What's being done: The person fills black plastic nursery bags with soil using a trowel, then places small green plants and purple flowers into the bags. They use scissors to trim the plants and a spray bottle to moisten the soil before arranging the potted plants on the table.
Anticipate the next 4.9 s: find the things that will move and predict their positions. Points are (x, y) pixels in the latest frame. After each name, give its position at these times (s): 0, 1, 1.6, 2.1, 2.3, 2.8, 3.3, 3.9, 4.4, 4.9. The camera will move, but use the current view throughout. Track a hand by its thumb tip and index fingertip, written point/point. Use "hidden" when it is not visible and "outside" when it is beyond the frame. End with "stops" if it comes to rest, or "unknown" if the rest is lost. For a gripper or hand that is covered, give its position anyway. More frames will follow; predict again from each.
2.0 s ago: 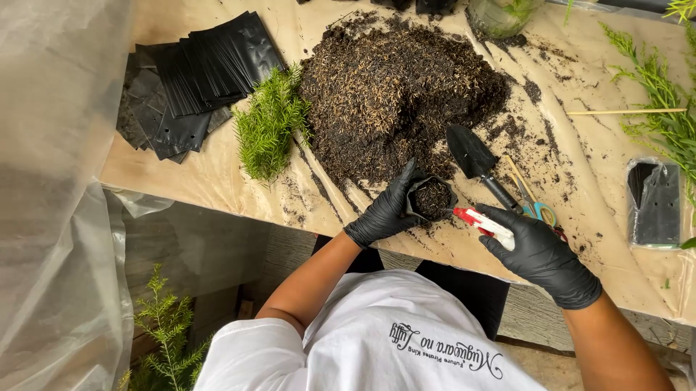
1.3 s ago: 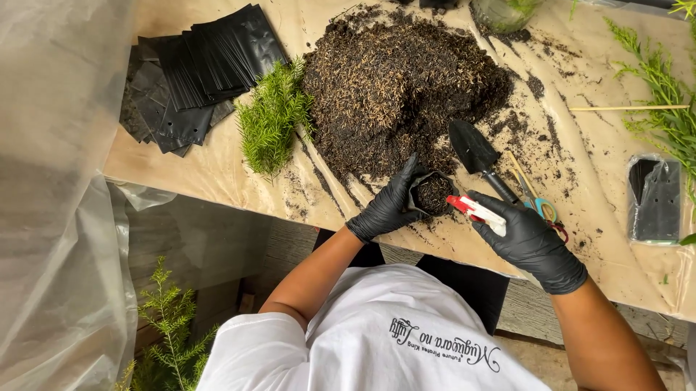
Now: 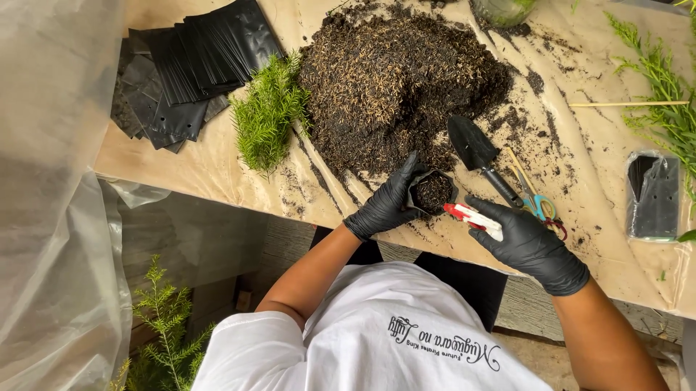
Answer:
spray bottle with red and white trigger: (478, 220) (486, 205) (489, 218) (481, 223) (482, 224) (503, 216) (626, 213) (620, 196) stops
soil-filled black nursery bag: (432, 193) (431, 194) (433, 193) (432, 194) (432, 194) (430, 194) (428, 191) (428, 193) (430, 192) (442, 182)
right hand: (472, 230)/(465, 201) (481, 215)/(480, 175) (485, 229)/(483, 192) (471, 232)/(462, 199) (476, 236)/(469, 196) (498, 229)/(494, 188) (689, 192)/(676, 200) (654, 249)/(682, 250) (427, 209)/(443, 167) (433, 206)/(461, 159)

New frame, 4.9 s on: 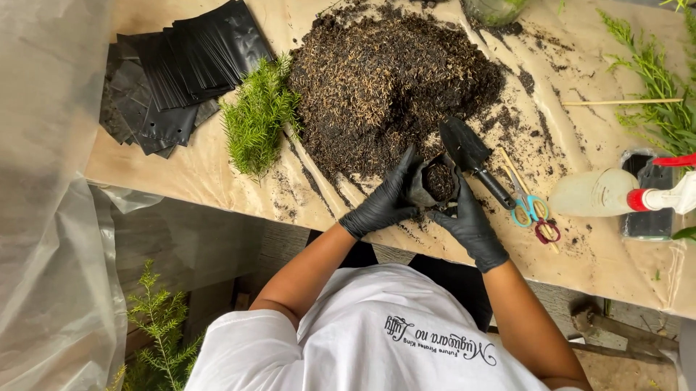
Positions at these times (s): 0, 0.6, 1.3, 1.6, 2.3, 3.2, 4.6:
soil-filled black nursery bag: (435, 182) (437, 190) (420, 186) (417, 175) (385, 154) (427, 188) (427, 185)
black hand trowel: (474, 160) (474, 160) (474, 160) (476, 157) (449, 174) (463, 157) (471, 152)
left hand: (423, 212)/(418, 149) (416, 213)/(422, 147) (422, 209)/(407, 135) (418, 197)/(399, 124) (390, 178)/(346, 97) (423, 206)/(407, 144) (392, 189)/(398, 140)
right hand: (426, 207)/(454, 159) (438, 211)/(449, 162) (511, 171)/(511, 162) (490, 192)/(500, 176) (468, 192)/(467, 170) (485, 167)/(490, 146) (420, 210)/(451, 147)

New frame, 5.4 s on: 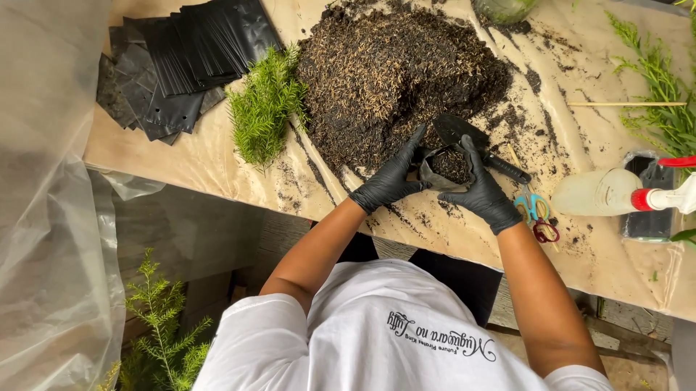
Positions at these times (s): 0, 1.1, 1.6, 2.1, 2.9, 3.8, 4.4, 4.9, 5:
black hand trowel: (478, 147) (478, 147) (478, 147) (478, 147) (478, 147) (478, 147) (478, 147) (488, 167) (478, 177)
blue-handled scissors: (530, 204) (530, 204) (530, 204) (530, 204) (530, 204) (516, 192) (512, 189) stops
dark red loop tie: (545, 230) (545, 230) (545, 230) (545, 230) (541, 222) (520, 219) (505, 224) stops
wooden chopstick: (544, 224) (544, 224) (544, 224) (544, 224) (540, 212) (523, 181) stops
left hand: (432, 176)/(424, 128) (421, 203)/(421, 185) (420, 208)/(426, 186) (435, 205)/(440, 128) (424, 194)/(408, 122) (399, 185)/(402, 154) (398, 185)/(401, 157) (390, 179)/(393, 155) (391, 179)/(394, 155)
right hand: (437, 191)/(463, 134) (438, 197)/(459, 141) (449, 200)/(475, 152) (457, 202)/(470, 161) (546, 233)/(548, 228) (534, 215)/(528, 208) (516, 192)/(527, 166) (489, 218)/(498, 201) (524, 213)/(526, 205)

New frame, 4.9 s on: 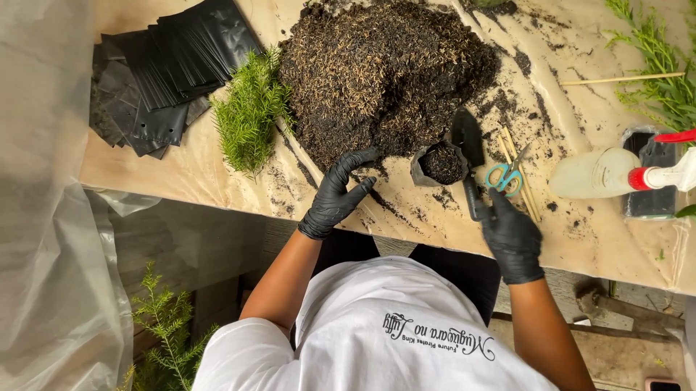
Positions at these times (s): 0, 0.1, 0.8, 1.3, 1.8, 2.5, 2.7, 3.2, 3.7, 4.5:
black hand trowel: (470, 159) (453, 174) stops
green plant cutting: hidden hidden hidden hidden hidden (467, 127) (493, 123) (509, 118) (488, 96) (467, 89)
left hand: (375, 176)/(376, 152) (376, 176)/(377, 152) (253, 162)/(254, 150) (216, 163)/(215, 153) (249, 144)/(241, 135) (413, 174)/(411, 172) (424, 176)/(423, 174) (429, 180)/(431, 174) (401, 155)/(407, 150) (396, 151)/(402, 147)
right hand: (482, 207)/(491, 189) (518, 200)/(519, 191) (547, 208)/(542, 215) (515, 218)/(514, 211) (534, 209)/(530, 208) (440, 144)/(441, 121) (449, 149)/(458, 131) (451, 151)/(454, 136) (461, 138)/(469, 135) (444, 132)/(450, 126)

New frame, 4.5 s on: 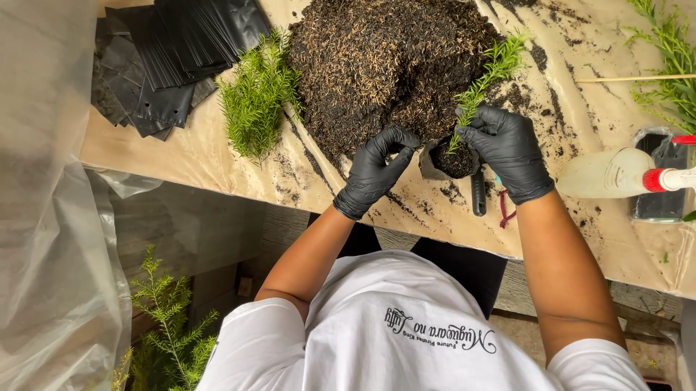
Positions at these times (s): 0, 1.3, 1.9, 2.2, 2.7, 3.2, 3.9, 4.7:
green plant cutting: (485, 83) (477, 133) (468, 137) (477, 120) (473, 121) (491, 167) (488, 152) (465, 114)
left hand: (410, 143)/(416, 139) (408, 144)/(416, 139) (409, 144)/(417, 140) (408, 144)/(415, 140) (407, 145)/(414, 140) (381, 153)/(386, 148) (350, 152)/(351, 146) (452, 130)/(455, 108)
right hand: (459, 126)/(465, 120) (453, 146)/(457, 134) (446, 145)/(459, 136) (447, 149)/(461, 144) (448, 153)/(460, 150) (476, 179)/(496, 151) (463, 150)/(476, 135) (454, 130)/(457, 130)

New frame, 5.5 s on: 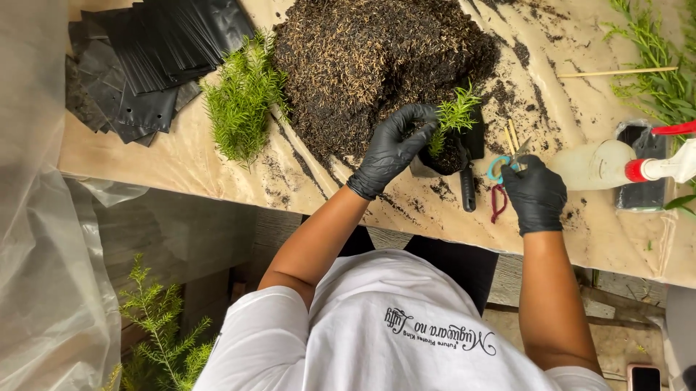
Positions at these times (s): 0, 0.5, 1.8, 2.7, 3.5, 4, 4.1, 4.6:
blue-handled scissors: (506, 165) (516, 166) (512, 175) (487, 164) (485, 159) (482, 154) (481, 154) (498, 175)
green plant cutting: (454, 117) (476, 146) (472, 107) (462, 105) (466, 103) (469, 92) (468, 92) (446, 91)
left hand: (430, 128)/(435, 119) (410, 106)/(423, 89) (469, 127)/(496, 64) (464, 122)/(489, 54) (463, 122)/(495, 52) (464, 119)/(493, 46) (462, 117)/(492, 40) (448, 115)/(444, 24)
right hand: (505, 165)/(518, 161) (511, 173)/(523, 169) (502, 182)/(508, 166) (490, 176)/(495, 163) (483, 170)/(490, 162) (483, 163)/(490, 159) (483, 165)/(489, 155) (512, 170)/(511, 172)

